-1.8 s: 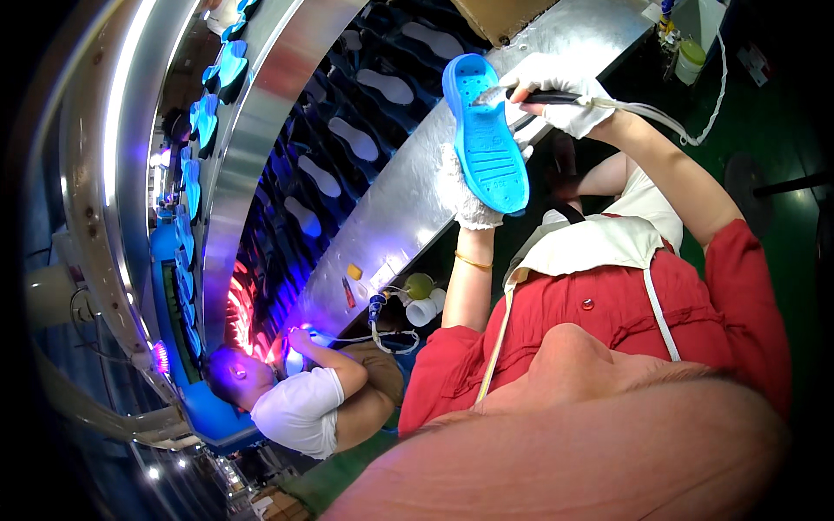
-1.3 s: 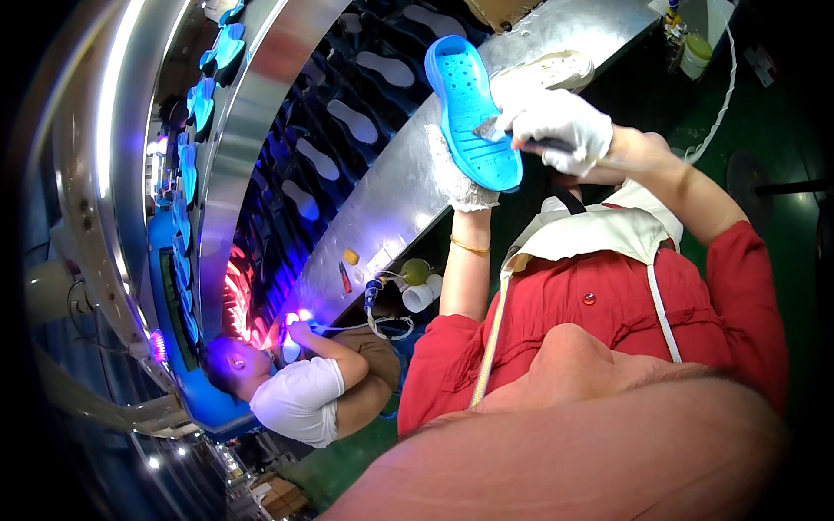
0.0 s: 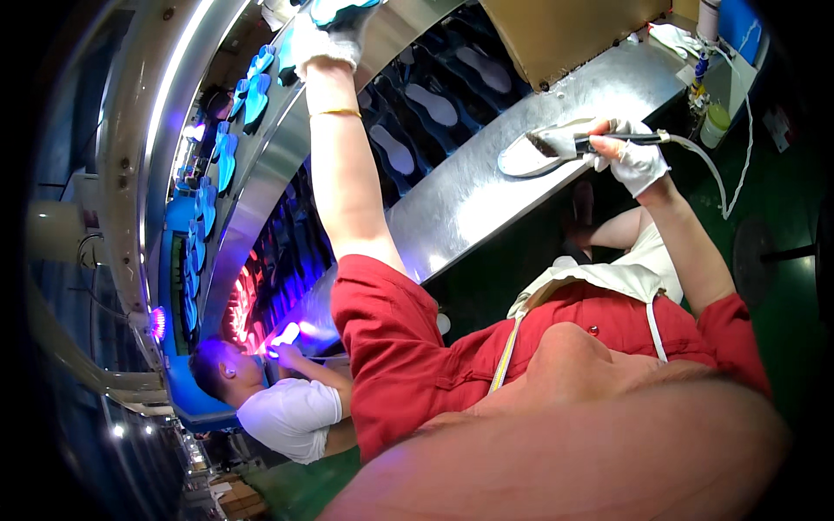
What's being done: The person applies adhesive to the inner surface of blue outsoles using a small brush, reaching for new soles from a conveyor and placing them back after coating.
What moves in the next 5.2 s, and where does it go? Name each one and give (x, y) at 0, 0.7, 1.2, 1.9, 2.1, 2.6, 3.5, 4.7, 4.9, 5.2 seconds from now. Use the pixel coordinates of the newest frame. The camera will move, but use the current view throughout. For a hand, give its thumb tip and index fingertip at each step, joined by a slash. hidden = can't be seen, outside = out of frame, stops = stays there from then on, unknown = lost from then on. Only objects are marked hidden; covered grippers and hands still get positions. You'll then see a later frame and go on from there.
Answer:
blue outsole: (288, 55) (292, 68) (491, 253) (526, 225) (519, 225) (525, 234) (443, 182) (485, 172) (483, 172) (442, 151)
black-handled glue brush with hose: (597, 141) (572, 164) (573, 175) (536, 195) (535, 215) (568, 224) (539, 209) (541, 196) (537, 174) (543, 161)
left hand: (343, 6)/outside (284, 78)/(273, 82) (414, 175)/(452, 185) (472, 199)/(506, 177) (453, 198)/(495, 172) (468, 216)/(524, 201) (415, 197)/(459, 150) (467, 139)/(493, 152) (459, 137)/(490, 147) (385, 160)/(441, 135)
right hand: (597, 138)/(593, 133) (563, 177)/(561, 166) (565, 184)/(566, 175) (526, 205)/(523, 186) (530, 223)/(526, 209) (557, 233)/(558, 225) (525, 220)/(525, 212) (536, 213)/(531, 209) (533, 192)/(528, 187) (538, 182)/(536, 173)

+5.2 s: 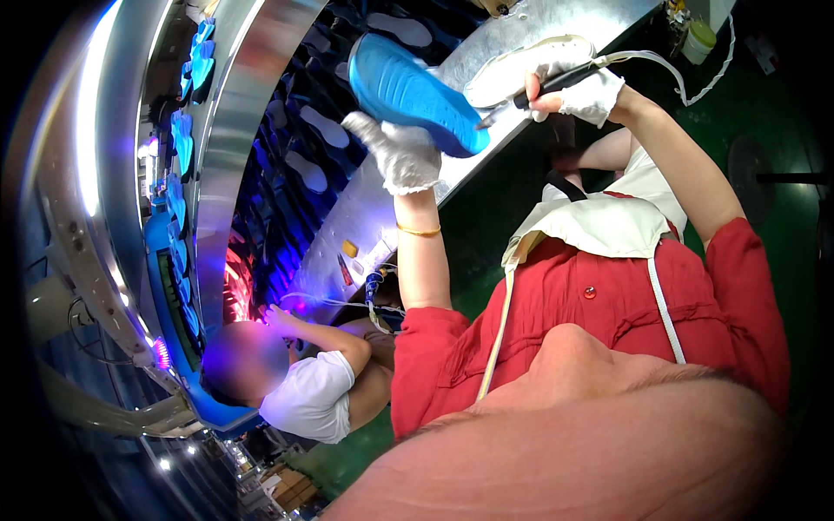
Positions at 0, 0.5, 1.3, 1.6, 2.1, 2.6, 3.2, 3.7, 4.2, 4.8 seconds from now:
blue outsole: (414, 96) (508, 146) (492, 141) (470, 132) (447, 107) (426, 100) (419, 93) (481, 93) (495, 124) (457, 95)
black-handled glue brush with hose: (540, 90) (540, 100) (529, 154) (529, 165) (526, 146) (523, 143) (538, 165) (513, 145) (534, 117) (518, 122)
left hand: (349, 121)/(410, 77) (465, 138)/(495, 110) (442, 132)/(473, 102) (418, 130)/(452, 96) (424, 139)/(451, 101) (410, 140)/(428, 99) (382, 127)/(420, 85) (428, 86)/(463, 87) (466, 95)/(484, 96) (413, 112)/(457, 87)
right hand: (537, 115)/(533, 105) (522, 115)/(523, 103) (528, 163)/(521, 150) (526, 173)/(520, 163) (517, 159)/(515, 149) (509, 157)/(505, 152) (526, 180)/(528, 170) (513, 162)/(504, 155) (539, 144)/(528, 135) (497, 141)/(500, 135)

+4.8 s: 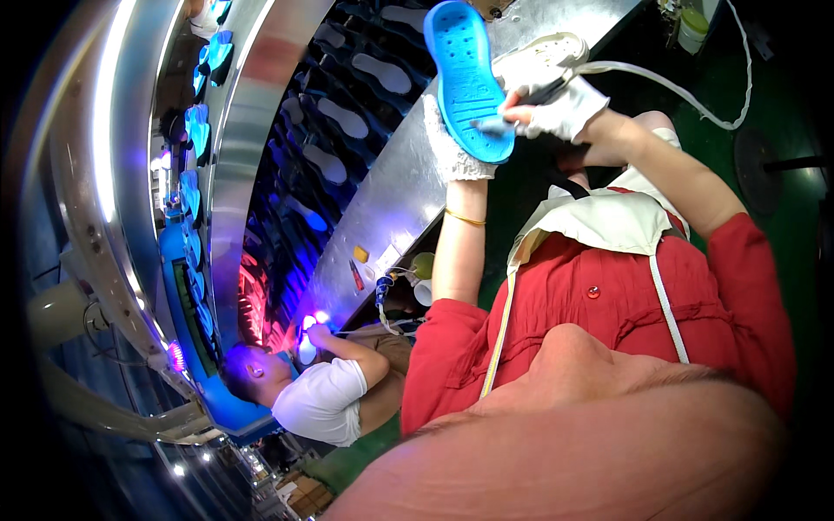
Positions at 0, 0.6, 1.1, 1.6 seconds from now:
blue outsole: (468, 83) (474, 101) (445, 102) outside
black-handled glue brush with hose: (528, 103) (511, 79) (528, 95) (558, 56)
left hand: (427, 101)/(467, 77) (434, 119)/(477, 87) (406, 129)/(441, 96) (251, 21)/(247, 23)
right hand: (508, 121)/(511, 117) (495, 91)/(496, 86) (526, 109)/(518, 101) (551, 68)/(546, 57)

